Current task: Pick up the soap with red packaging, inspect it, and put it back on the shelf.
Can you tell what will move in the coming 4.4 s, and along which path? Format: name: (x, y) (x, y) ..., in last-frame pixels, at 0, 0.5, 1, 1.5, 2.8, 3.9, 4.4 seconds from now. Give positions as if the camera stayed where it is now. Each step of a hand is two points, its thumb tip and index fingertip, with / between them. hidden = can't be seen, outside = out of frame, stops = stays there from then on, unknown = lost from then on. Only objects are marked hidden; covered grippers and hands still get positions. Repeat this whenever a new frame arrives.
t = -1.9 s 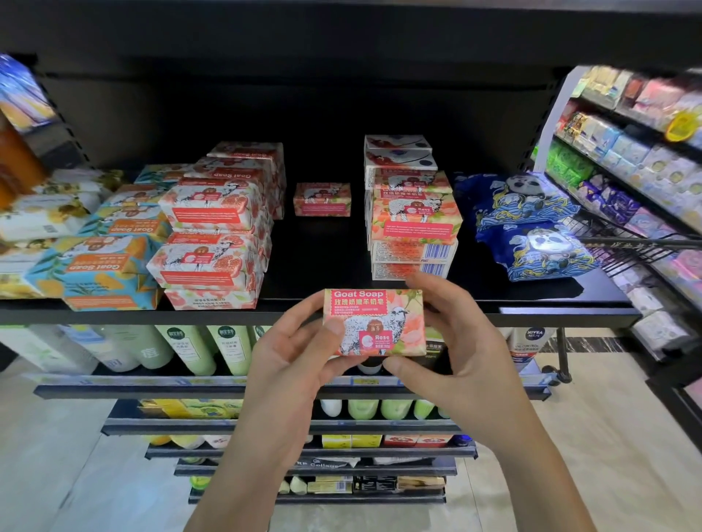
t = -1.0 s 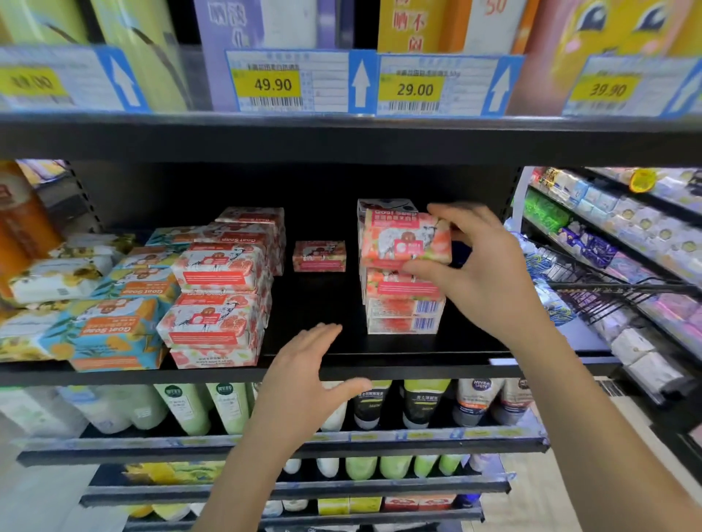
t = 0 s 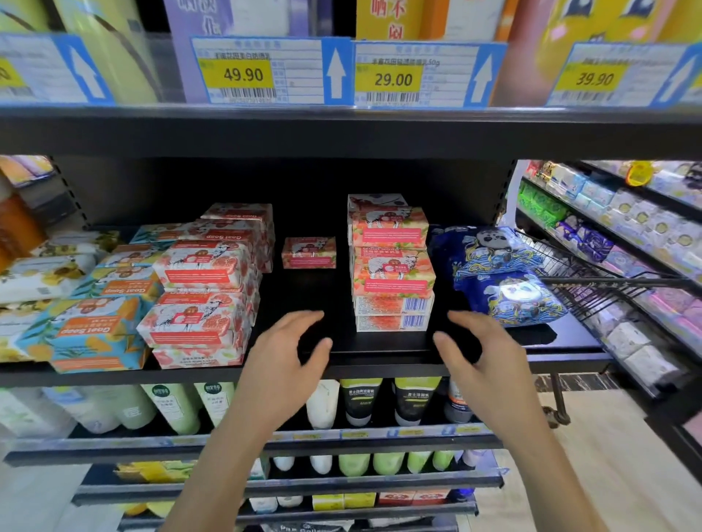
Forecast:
pink floral Goat Soap box: (309, 252) (311, 250) (314, 276) (324, 302) (336, 413) (287, 403) (282, 403)
left hand: (328, 338)/(324, 307) (323, 276)/(315, 245) (315, 305)/(315, 269) (324, 325)/(307, 288) (315, 422)/(316, 384) (251, 397)/(272, 388) (250, 398)/(257, 367)
right hand: (439, 336)/(447, 313) (415, 373)/(434, 335) (416, 373)/(435, 334) (416, 372)/(435, 334) (366, 413)/(359, 377) (308, 422)/(324, 361) (304, 411)/(314, 365)

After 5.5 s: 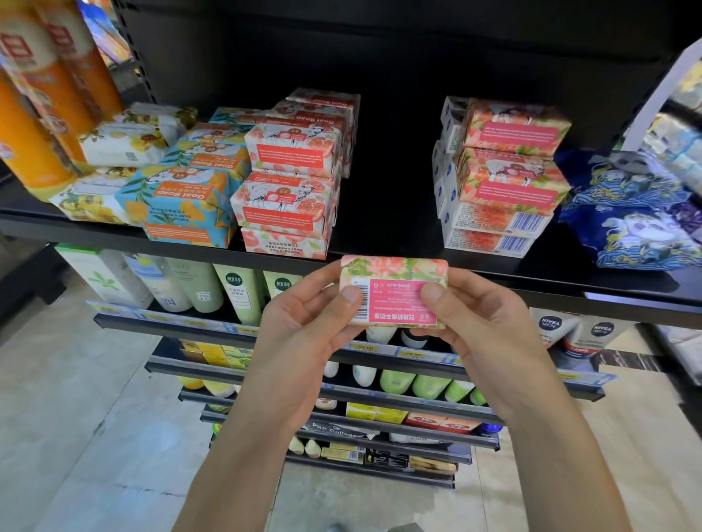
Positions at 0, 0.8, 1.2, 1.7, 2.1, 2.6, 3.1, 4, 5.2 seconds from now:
pink floral Goat Soap box: (516, 127) (516, 127) (516, 127) (516, 127) (516, 127) (516, 127) (516, 127) (516, 127) (536, 121)
pink floral Goat Soap box: (394, 292) (387, 288) (388, 297) (387, 292) (389, 288) (404, 256) (394, 241) (375, 188) (386, 168)
left hand: (356, 296)/(355, 265) (342, 283)/(364, 280) (350, 293)/(349, 269) (345, 289)/(343, 258) (354, 295)/(346, 262) (341, 284)/(327, 257) (335, 276)/(321, 262) (337, 278)/(323, 263) (481, 237)/(466, 173)
right hand: (432, 298)/(418, 273) (414, 317)/(416, 263) (423, 289)/(399, 286) (402, 320)/(419, 264) (391, 330)/(414, 250) (398, 289)/(425, 225) (389, 266)/(411, 215) (396, 206)/(396, 186) (529, 135)/(576, 94)

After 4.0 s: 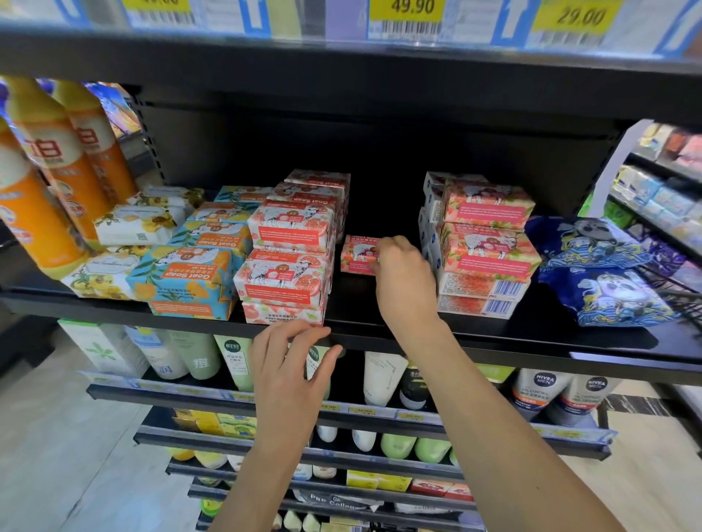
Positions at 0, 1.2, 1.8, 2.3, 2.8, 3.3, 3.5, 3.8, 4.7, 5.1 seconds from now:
pink floral Goat Soap box: (488, 205) (504, 199) (544, 219) (563, 222) (417, 292) (373, 302) (369, 286) (365, 274) (370, 259) (370, 259)
pink floral Goat Soap box: (366, 256) (374, 242) stops
pink floral Goat Soap box: (489, 251) (489, 251) (490, 253) (474, 269) (331, 372) (312, 391) (316, 385) (320, 377) (375, 336) (371, 313)
left hand: (333, 344)/(319, 330) (463, 310)/(445, 251) (489, 273)/(456, 212) (472, 296)/(437, 237) (325, 420)/(293, 342) (309, 441)/(281, 366) (311, 436)/(285, 361) (316, 429)/(289, 358) (343, 373)/(318, 310) (302, 305)/(288, 269)
right hand: (387, 271)/(386, 252) (499, 212)/(536, 176) (545, 233)/(584, 199) (560, 241)/(600, 200) (413, 314)/(447, 257) (373, 316)/(411, 272) (374, 299)/(396, 270) (374, 288)/(393, 260) (374, 373)/(397, 302) (367, 335)/(400, 277)

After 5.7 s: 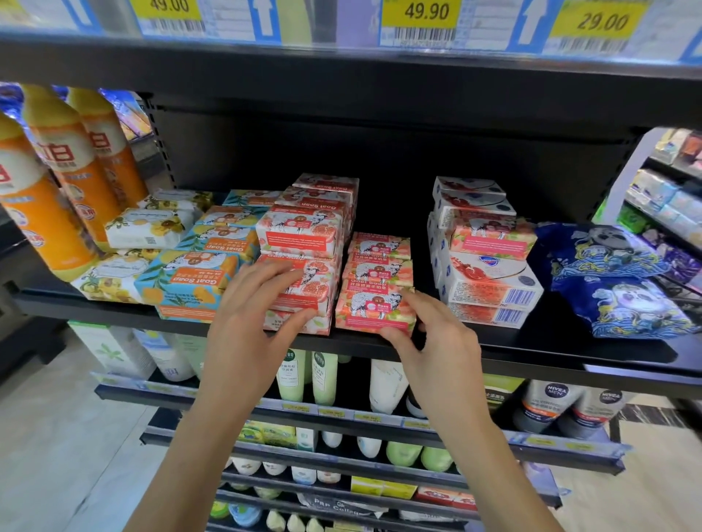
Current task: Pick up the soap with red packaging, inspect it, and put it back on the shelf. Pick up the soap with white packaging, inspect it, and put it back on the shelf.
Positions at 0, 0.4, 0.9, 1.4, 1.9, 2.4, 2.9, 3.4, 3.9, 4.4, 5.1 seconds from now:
pink floral Goat Soap box: (493, 237) (493, 237) (490, 233) (408, 222) (378, 227) (384, 230) stops
white Safeguard soap box: (476, 207) (476, 207) (476, 207) (476, 207) (476, 207) (472, 206) (476, 211) (464, 274) (428, 338) (422, 354) (409, 364)
left hand: (313, 312)/(300, 275) (313, 313)/(302, 276) (313, 316)/(304, 277) (312, 316)/(303, 277) (313, 315)/(304, 279) (313, 316)/(304, 278) (314, 314)/(301, 276) (382, 312)/(365, 257) (378, 345)/(369, 304) (386, 357)/(369, 304) (370, 358)/(370, 334)
right hand: (383, 327)/(399, 285) (418, 298)/(436, 265) (472, 257)/(504, 209) (400, 242)/(426, 204) (383, 238)/(390, 215) (447, 222)/(484, 199) (454, 230)/(487, 201) (436, 314)/(479, 235) (439, 362)/(468, 287) (452, 363)/(442, 323) (459, 375)/(440, 326)

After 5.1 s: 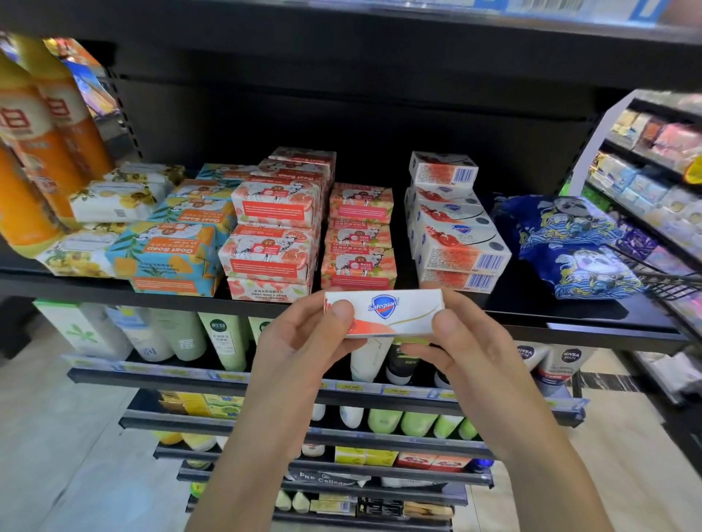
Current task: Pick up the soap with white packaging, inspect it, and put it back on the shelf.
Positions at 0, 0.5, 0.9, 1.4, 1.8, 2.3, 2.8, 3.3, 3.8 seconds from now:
white Safeguard soap box: (384, 313) (391, 323) (390, 316) (394, 317) (402, 323) (412, 315) (408, 314) (412, 321) (400, 312)
left hand: (347, 313)/(348, 298) (364, 326)/(346, 286) (351, 301)/(345, 293) (353, 333)/(347, 296) (361, 339)/(351, 293) (357, 308)/(362, 308) (365, 319)/(361, 301) (372, 320)/(359, 286) (357, 327)/(350, 293)
right hand: (431, 323)/(414, 287) (426, 324)/(412, 297) (419, 349)/(425, 284) (439, 320)/(419, 291) (440, 321)/(427, 298) (437, 337)/(439, 290) (455, 318)/(423, 304) (450, 341)/(433, 295) (419, 360)/(442, 276)

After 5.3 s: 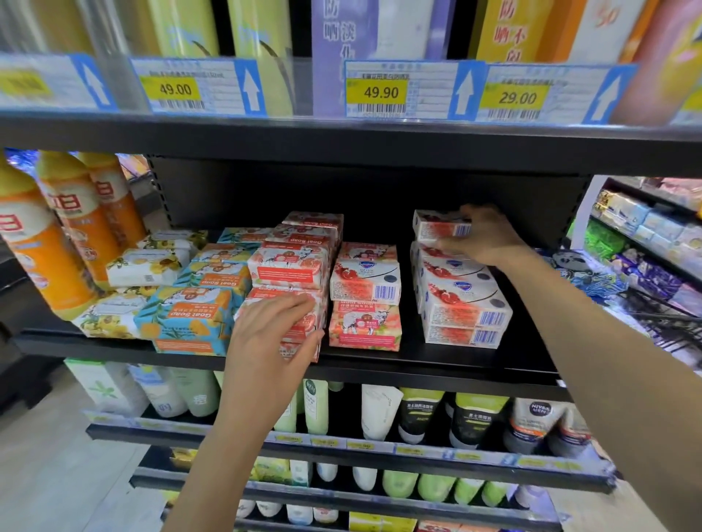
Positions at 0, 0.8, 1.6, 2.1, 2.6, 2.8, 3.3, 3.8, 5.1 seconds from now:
white Safeguard soap box: (442, 226) (445, 235) (489, 321) (517, 363) (531, 366) (527, 366) (531, 378) (495, 387) (487, 400)
left hand: (318, 335)/(313, 308) (326, 324)/(319, 291) (433, 337)/(424, 318) (462, 376)/(440, 343) (479, 374)/(472, 373) (483, 371)/(446, 363) (485, 375)/(435, 340) (445, 390)/(441, 381) (436, 405)/(425, 391)
right hand: (432, 250)/(451, 231) (433, 257)/(461, 218) (491, 355)/(507, 283) (531, 374)/(508, 338) (523, 389)/(511, 342) (561, 364)/(500, 345) (531, 389)/(515, 345) (512, 418)/(491, 342) (501, 421)/(490, 365)

